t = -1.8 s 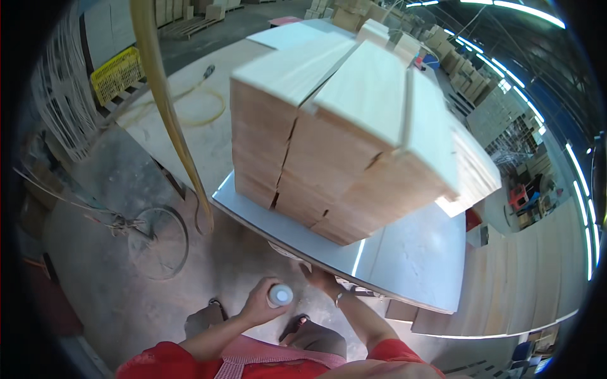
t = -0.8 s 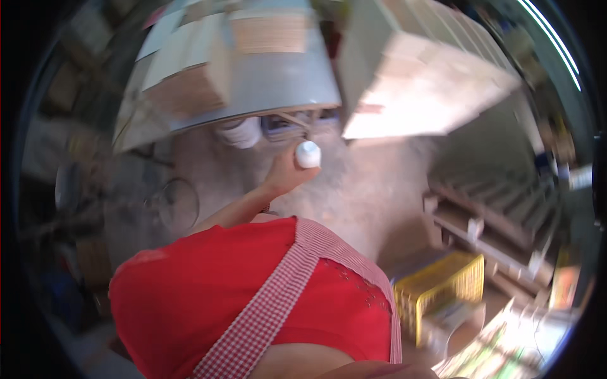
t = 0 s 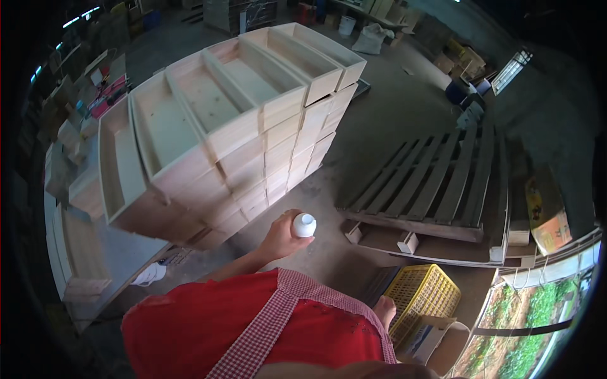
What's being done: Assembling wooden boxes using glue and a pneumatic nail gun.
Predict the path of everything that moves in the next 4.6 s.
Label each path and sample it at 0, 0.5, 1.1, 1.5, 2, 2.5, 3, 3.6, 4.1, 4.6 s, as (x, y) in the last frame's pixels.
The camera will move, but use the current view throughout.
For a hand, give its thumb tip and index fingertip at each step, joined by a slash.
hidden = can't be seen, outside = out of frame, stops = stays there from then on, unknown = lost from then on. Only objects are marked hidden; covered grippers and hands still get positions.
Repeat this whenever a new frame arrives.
white plastic glue bottle: (303, 226) (357, 156) (360, 109) (350, 85) (352, 69) (337, 68) (297, 57) (258, 46) (224, 61) (192, 70)
left hand: (311, 237)/(304, 216) (364, 165)/(356, 151) (368, 115)/(357, 105) (359, 88)/(346, 83) (361, 72)/(348, 68) (346, 68)/(333, 67) (305, 56)/(292, 57) (263, 45)/(253, 47) (227, 59)/(219, 63) (194, 67)/(185, 73)
right hand: (380, 296)/(380, 298) (408, 191)/(409, 192) (388, 99)/(387, 96) (393, 91)/(393, 93) (402, 135)/(404, 139) (376, 108)/(378, 111) (342, 92)/(346, 94) (293, 62)/(296, 65) (262, 60)/(265, 61) (230, 65)/(231, 66)

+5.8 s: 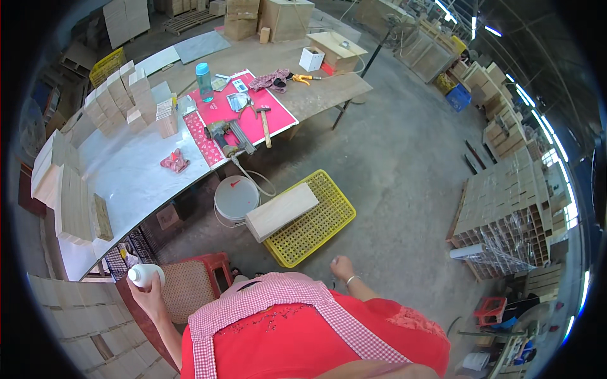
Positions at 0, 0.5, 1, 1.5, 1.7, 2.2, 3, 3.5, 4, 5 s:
white plastic glue bottle: (146, 277) (141, 276) (124, 219) (112, 174) (113, 164) (123, 141) (123, 137) (115, 133) (119, 144) (129, 166)
red nozzle cap: hidden (175, 157) (175, 157) (185, 165) (184, 164) (120, 110) (115, 117) (109, 116) (115, 132) (117, 148)
left hand: (154, 275)/(135, 268) (150, 272)/(133, 268) (134, 219)/(119, 213) (118, 178)/(111, 167) (120, 167)/(113, 156) (131, 143)/(126, 134) (135, 136)/(126, 127) (128, 132)/(120, 127) (130, 147)/(127, 137) (140, 144)/(150, 156)
right hand: (331, 264)/(333, 263) (333, 256)/(337, 257) (264, 197)/(270, 202) (183, 170)/(193, 165) (185, 170)/(192, 164) (118, 124)/(123, 116) (116, 127)/(118, 117) (106, 130)/(114, 116) (114, 144)/(123, 131) (119, 159)/(130, 150)

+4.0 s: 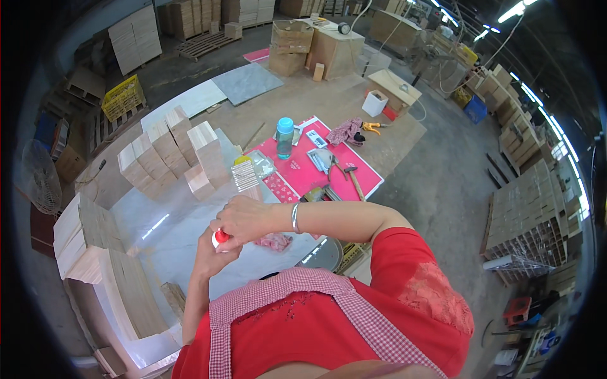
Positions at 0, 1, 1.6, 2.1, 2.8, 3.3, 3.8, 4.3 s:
white plastic glue bottle: (219, 242) (235, 262) (245, 247) (240, 263) (239, 250) (239, 237) (231, 233) (228, 225)
red nozzle cap: (221, 236) (233, 258) (236, 240) (236, 249) (243, 242) (234, 203) (219, 212) (221, 204)
pink rag: (274, 242) hidden hidden (271, 240) (235, 244) (228, 230) (233, 216) (231, 220)
left hand: (239, 246)/(228, 231) (244, 235)/(261, 247) (242, 226)/(251, 228) (230, 253)/(239, 253) (227, 242)/(232, 241) (230, 236)/(236, 230) (219, 238)/(225, 230) (215, 234)/(219, 229)
right hand: (221, 250)/(223, 227) (233, 267)/(241, 250) (234, 248)/(244, 233) (279, 245)/(270, 232) (233, 240)/(228, 234) (225, 231)/(228, 212) (232, 230)/(226, 210) (229, 230)/(229, 215)

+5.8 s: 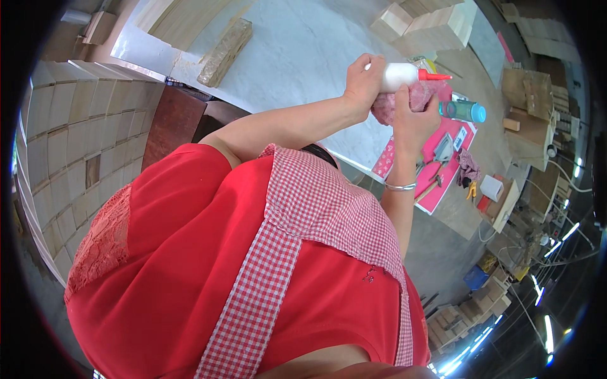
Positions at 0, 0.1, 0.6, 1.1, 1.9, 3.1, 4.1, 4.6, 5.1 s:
white plastic glue bottle: (396, 77) (396, 77) (374, 99) (320, 111) (413, 119) stops
red nozzle cap: (430, 76) (429, 77) (401, 96) (334, 97) (423, 106) hidden (422, 102) stops
pink rag: (410, 99) (414, 101) (422, 92) (378, 108) (389, 122) stops
left hand: (381, 55)/(385, 68) (379, 56)/(383, 67) (369, 79)/(372, 85) (317, 96)/(326, 106) (329, 142)/(330, 129) (280, 149)/(300, 143) (292, 154)/(307, 150) (308, 143)/(319, 140) (302, 34)/(297, 10)
right hand: (406, 90)/(416, 88) (407, 91)/(418, 91) (420, 93)/(422, 92) (377, 109)/(390, 107) (404, 113)/(415, 122) (279, 180)/(287, 185) (276, 161)/(276, 159) (304, 153)/(303, 151) (329, 156)/(330, 155)

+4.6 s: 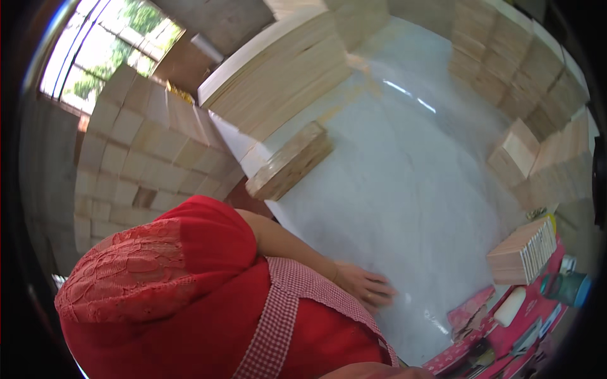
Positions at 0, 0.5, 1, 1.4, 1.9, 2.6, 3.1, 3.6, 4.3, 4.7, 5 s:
long wooden plank: (261, 49) (261, 49) (289, 103) (319, 161) (316, 186) (310, 184) (318, 174) (305, 215) (310, 210) stops
short wooden end panel: hidden hidden hidden hidden (525, 251) (405, 297) (400, 285) (383, 254) (380, 250) (375, 256) (375, 257)
left hand: (363, 306)/(377, 307) (383, 165)/(380, 125) (276, 49)/(255, 31) (314, 162)/(304, 131) (302, 203)/(311, 190) (366, 302)/(392, 278) (360, 244)/(392, 218) (342, 276)/(382, 248) unknown
right hand: (372, 298)/(374, 296) (397, 313)/(399, 311) (379, 327)/(387, 327) (491, 292)/(507, 299) (514, 243)/(530, 276) (386, 311)/(428, 292) (392, 284)/(400, 282) (362, 251)/(399, 245) (362, 249)/(396, 239) stops

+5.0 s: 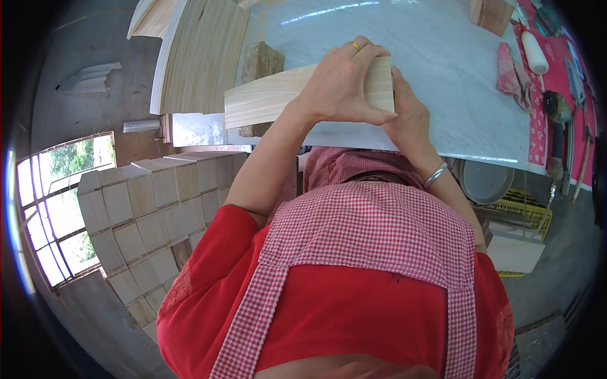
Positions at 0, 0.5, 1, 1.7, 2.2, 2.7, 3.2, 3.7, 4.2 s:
short wooden end panel: (394, 91) (394, 90) (391, 91) (390, 92) (402, 85) (397, 107) (389, 113) (389, 112) (398, 110)
pneumatic nail gun: (559, 126) (559, 126) (559, 126) (559, 126) (564, 115) (524, 98) (474, 92) (468, 88) (465, 38)
left hand: (384, 111)/(386, 55) (384, 110)/(385, 55) (384, 109)/(382, 55) (381, 112)/(380, 56) (393, 102)/(388, 48) (394, 102)/(378, 47) (396, 106)/(384, 56) (396, 104)/(384, 55) (403, 104)/(385, 56)
right hand: (380, 107)/(394, 67) (380, 108)/(397, 63) (381, 138)/(392, 87) (535, 114)/(535, 119) (558, 129)/(569, 125) (528, 121)/(535, 103) (481, 126)/(485, 77) (477, 116)/(478, 76) (478, 66)/(470, 36)

